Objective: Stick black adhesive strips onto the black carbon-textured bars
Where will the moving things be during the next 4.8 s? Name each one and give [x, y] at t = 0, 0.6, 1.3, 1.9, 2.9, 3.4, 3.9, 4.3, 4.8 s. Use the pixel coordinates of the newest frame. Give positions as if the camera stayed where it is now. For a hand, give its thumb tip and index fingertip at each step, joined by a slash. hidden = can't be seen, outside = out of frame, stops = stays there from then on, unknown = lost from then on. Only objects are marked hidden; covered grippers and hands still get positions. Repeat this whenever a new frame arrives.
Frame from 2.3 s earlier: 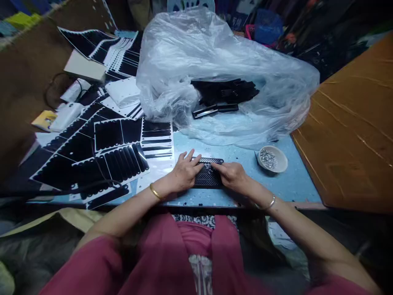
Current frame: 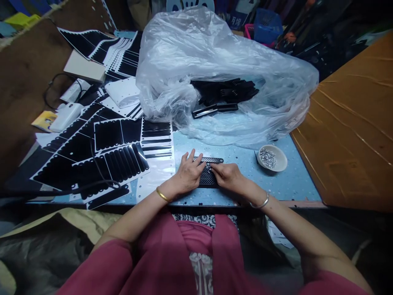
left hand: [199, 172]/[206, 164] [196, 179]/[207, 171] [196, 180]/[207, 172] [196, 180]/[207, 171] [198, 177]/[206, 173] [194, 174]/[200, 169] [182, 182]/[195, 171] [181, 181]/[193, 170] [181, 178]/[194, 170]
right hand: [214, 169]/[209, 167] [222, 177]/[213, 171] [233, 181]/[223, 172] [232, 182]/[220, 172] [232, 181]/[220, 172] [230, 179]/[220, 172] [233, 181]/[220, 172] [235, 182]/[220, 173] [229, 179]/[219, 172]

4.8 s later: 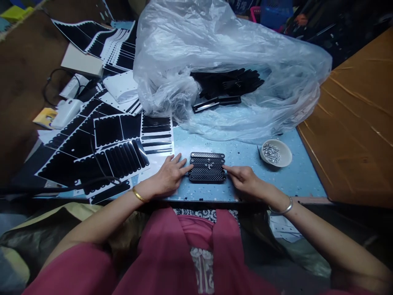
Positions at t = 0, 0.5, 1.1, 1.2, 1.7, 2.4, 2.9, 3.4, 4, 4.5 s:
left hand: [181, 174]/[194, 166] [186, 173]/[195, 166] [186, 173]/[195, 166] [186, 173]/[195, 166] [186, 173]/[195, 166] [204, 167]/[206, 168] [195, 173]/[198, 175] [193, 175]/[197, 170] [186, 182]/[197, 171] [187, 180]/[197, 172]
right hand: [230, 174]/[220, 168] [226, 169]/[221, 167] [220, 166]/[224, 169] [220, 167]/[225, 169] [224, 164]/[226, 170] [213, 162]/[210, 165] [220, 168]/[217, 171] [221, 174]/[219, 171] [231, 184]/[218, 174] [230, 179]/[222, 174]

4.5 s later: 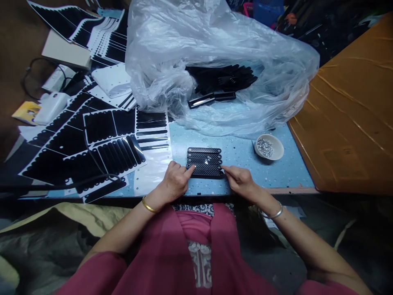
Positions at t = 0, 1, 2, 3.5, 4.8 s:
left hand: [185, 175]/[195, 167] [181, 172]/[190, 166] [177, 171]/[191, 167] [177, 175]/[189, 168] [188, 166]/[189, 170]

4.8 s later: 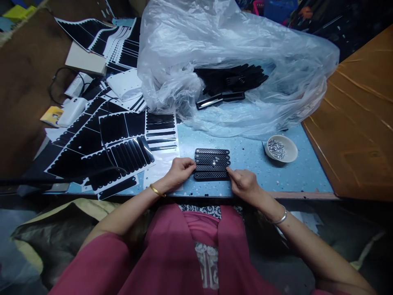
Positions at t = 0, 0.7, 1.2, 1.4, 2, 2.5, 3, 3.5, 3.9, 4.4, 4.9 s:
left hand: [196, 167]/[196, 171] [198, 167]/[199, 170] [193, 164]/[198, 165] [189, 175]/[201, 168] [184, 176]/[197, 169] [179, 174]/[195, 170] [193, 170]/[198, 168] [212, 164]/[210, 164] stops
right hand: [233, 175]/[226, 170] [233, 175]/[225, 170] [233, 176]/[225, 170] [233, 176]/[225, 170] [234, 176]/[225, 170] [233, 176]/[225, 170] [227, 163]/[223, 162] [218, 161]/[216, 161] stops

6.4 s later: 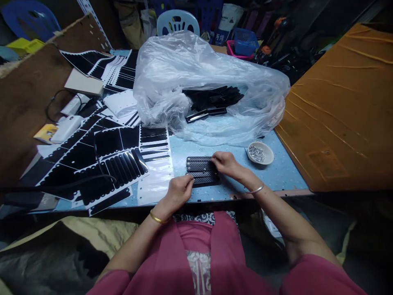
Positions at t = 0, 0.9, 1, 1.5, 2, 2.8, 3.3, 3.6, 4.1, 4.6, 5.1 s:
small silver eyelet: hidden hidden hidden hidden [231, 156] [210, 175] [211, 179] [211, 178] [212, 177] [214, 178] [219, 178]
left hand: [192, 180]/[194, 183] [212, 199]/[209, 201] [213, 197]/[210, 201] [205, 193]/[205, 191] [203, 189]/[207, 186] [199, 175]/[199, 179] [193, 181]/[197, 181] [191, 182]/[195, 180] [191, 186]/[196, 180] stops
right hand: [214, 160]/[212, 162] [210, 202]/[204, 204] [211, 200]/[205, 202] [262, 155]/[261, 161] [232, 160]/[230, 159] [211, 175]/[210, 178] [211, 180]/[211, 181] [213, 178]/[213, 183] [215, 177]/[213, 182] [225, 190]/[213, 179] [233, 190]/[218, 180]

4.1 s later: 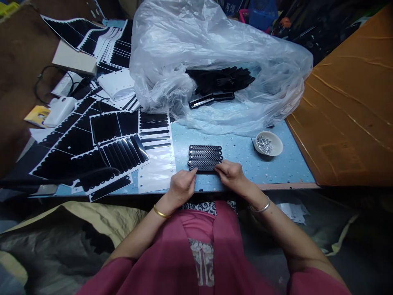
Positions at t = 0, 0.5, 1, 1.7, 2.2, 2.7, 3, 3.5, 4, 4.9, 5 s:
left hand: [193, 176]/[198, 170] [191, 178]/[200, 169] [191, 178]/[200, 168] [179, 177]/[191, 168] [178, 177]/[192, 168] [176, 174]/[194, 169] [176, 174]/[191, 169] [185, 174]/[191, 170] [99, 199]/[101, 195] [102, 207]/[108, 208] [117, 205]/[121, 203]
right hand: [218, 167]/[215, 172] [228, 180]/[216, 169] [236, 181]/[221, 170] [234, 182]/[221, 170] [233, 181]/[220, 168] [234, 182]/[221, 168] [232, 181]/[220, 169] [225, 169]/[224, 168] [156, 195]/[149, 192] [151, 190]/[150, 176] [154, 198]/[150, 185]

